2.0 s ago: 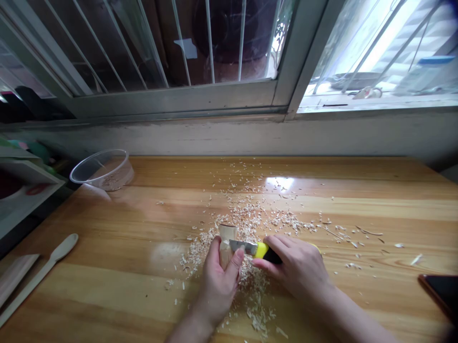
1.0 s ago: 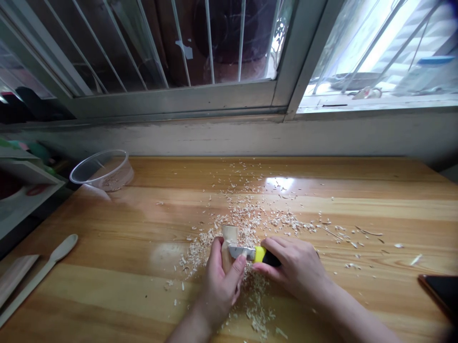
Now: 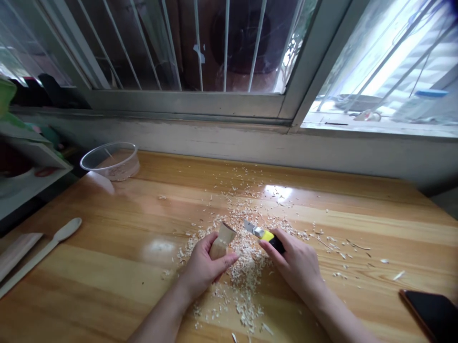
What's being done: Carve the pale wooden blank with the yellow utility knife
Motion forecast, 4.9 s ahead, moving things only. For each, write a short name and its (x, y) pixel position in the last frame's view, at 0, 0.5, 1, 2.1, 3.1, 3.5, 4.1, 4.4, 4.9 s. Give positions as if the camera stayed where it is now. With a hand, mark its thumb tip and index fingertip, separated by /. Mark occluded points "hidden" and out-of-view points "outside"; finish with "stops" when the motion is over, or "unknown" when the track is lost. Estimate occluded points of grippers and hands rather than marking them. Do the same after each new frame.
pale wooden blank: (219, 248) (233, 275) (239, 231) (227, 236) (231, 241) stops
yellow and black utility knife: (274, 242) (271, 263) (279, 264) (281, 250) (269, 269) stops
left hand: (240, 253)/(227, 249) (241, 291)/(237, 284) (219, 240)/(220, 242) (242, 260)/(239, 248) (248, 271)/(241, 256) (248, 272)/(242, 262) (247, 270)/(241, 259) (247, 267)/(241, 256) (248, 269)/(242, 261)
right hand: (262, 241)/(269, 239) (249, 266)/(249, 256) (261, 253)/(264, 247) (261, 250)/(270, 248) (253, 278)/(259, 266) (254, 273)/(259, 268) (253, 271)/(260, 265) (253, 270)/(260, 261) (253, 281)/(260, 265)

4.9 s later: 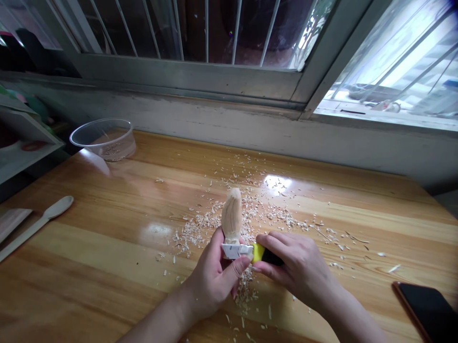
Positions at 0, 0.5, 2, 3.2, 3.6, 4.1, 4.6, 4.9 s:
left hand: (249, 255)/(241, 247) (244, 252)/(241, 245) (244, 252)/(245, 239) (242, 253)/(244, 239) (240, 249)/(246, 240) (241, 249)/(247, 236) (239, 247)/(246, 233) (242, 252)/(241, 225)

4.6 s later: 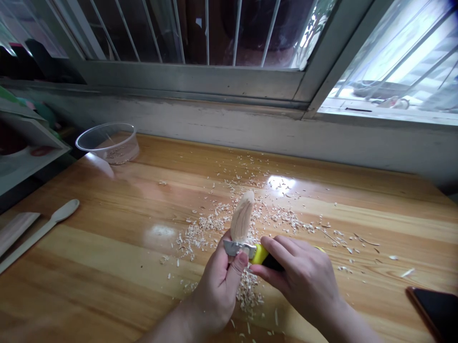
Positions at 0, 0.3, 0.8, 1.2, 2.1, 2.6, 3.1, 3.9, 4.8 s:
left hand: (244, 251)/(251, 236) (246, 256)/(245, 228) (248, 255)/(250, 240) (245, 251)/(245, 234) (245, 254)/(249, 243) (245, 255)/(249, 238) (244, 251)/(250, 235) stops

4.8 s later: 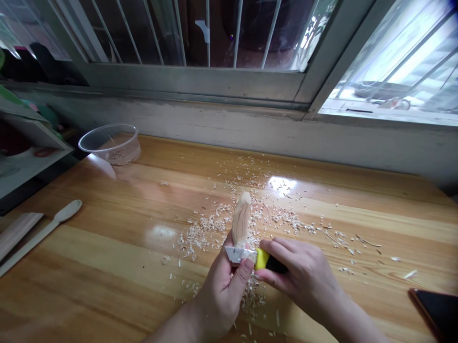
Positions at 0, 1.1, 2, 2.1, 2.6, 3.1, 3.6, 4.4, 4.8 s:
pale wooden blank: (240, 231) (238, 231) (250, 249) (249, 244) (231, 248) (233, 250) (230, 250) stops
yellow and black utility knife: (273, 263) (284, 241) (287, 247) (290, 245) (280, 256) (286, 257) (282, 257) stops
left hand: (249, 258)/(254, 236) (237, 242)/(246, 253) (250, 252)/(245, 252) (251, 251)/(240, 234) (230, 236)/(237, 233) (239, 249)/(242, 238) (245, 250)/(240, 241) (246, 249)/(240, 247) (247, 248)/(239, 239)
right hand: (256, 275)/(262, 256) (270, 240)/(272, 233) (265, 243)/(266, 236) (265, 244)/(267, 245) (255, 260)/(258, 260) (265, 262)/(274, 251) (263, 263)/(274, 249) stops

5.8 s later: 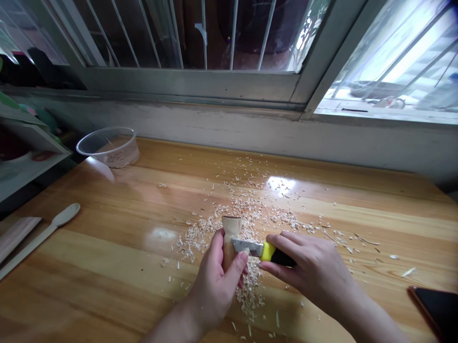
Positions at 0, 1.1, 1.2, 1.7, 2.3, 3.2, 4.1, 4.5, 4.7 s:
left hand: (247, 249)/(242, 242) (243, 246)/(241, 251) (242, 245)/(240, 253) (243, 248)/(242, 248) (245, 250)/(244, 240) (242, 247)/(242, 243) (240, 246)/(241, 243) (244, 246)/(243, 240) (246, 246)/(243, 238)

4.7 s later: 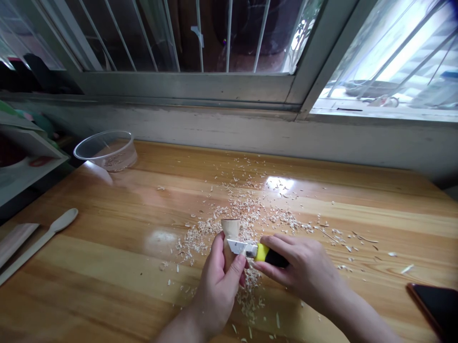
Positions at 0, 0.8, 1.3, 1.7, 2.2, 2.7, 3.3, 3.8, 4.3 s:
pale wooden blank: (230, 253) (228, 253) (225, 250) (218, 240) (220, 236) (223, 251) (233, 259) (248, 294) (231, 237)
yellow and black utility knife: (273, 256) (273, 252) (283, 230) (274, 232) (273, 233) (273, 235) (278, 240) (277, 276) (269, 260)
left hand: (244, 248)/(242, 240) (246, 247)/(235, 236) (220, 227)/(232, 241) (232, 236)/(227, 239) (241, 241)/(231, 232) (241, 234)/(235, 249) (238, 268)/(238, 262) (240, 319)/(249, 282) (211, 220)/(211, 213)
right hand: (256, 261)/(264, 252) (254, 261)/(265, 250) (270, 228)/(278, 221) (260, 231)/(267, 227) (259, 231)/(266, 229) (259, 232)/(264, 229) (265, 240)/(269, 241) (257, 288)/(264, 287) (242, 252)/(252, 255)

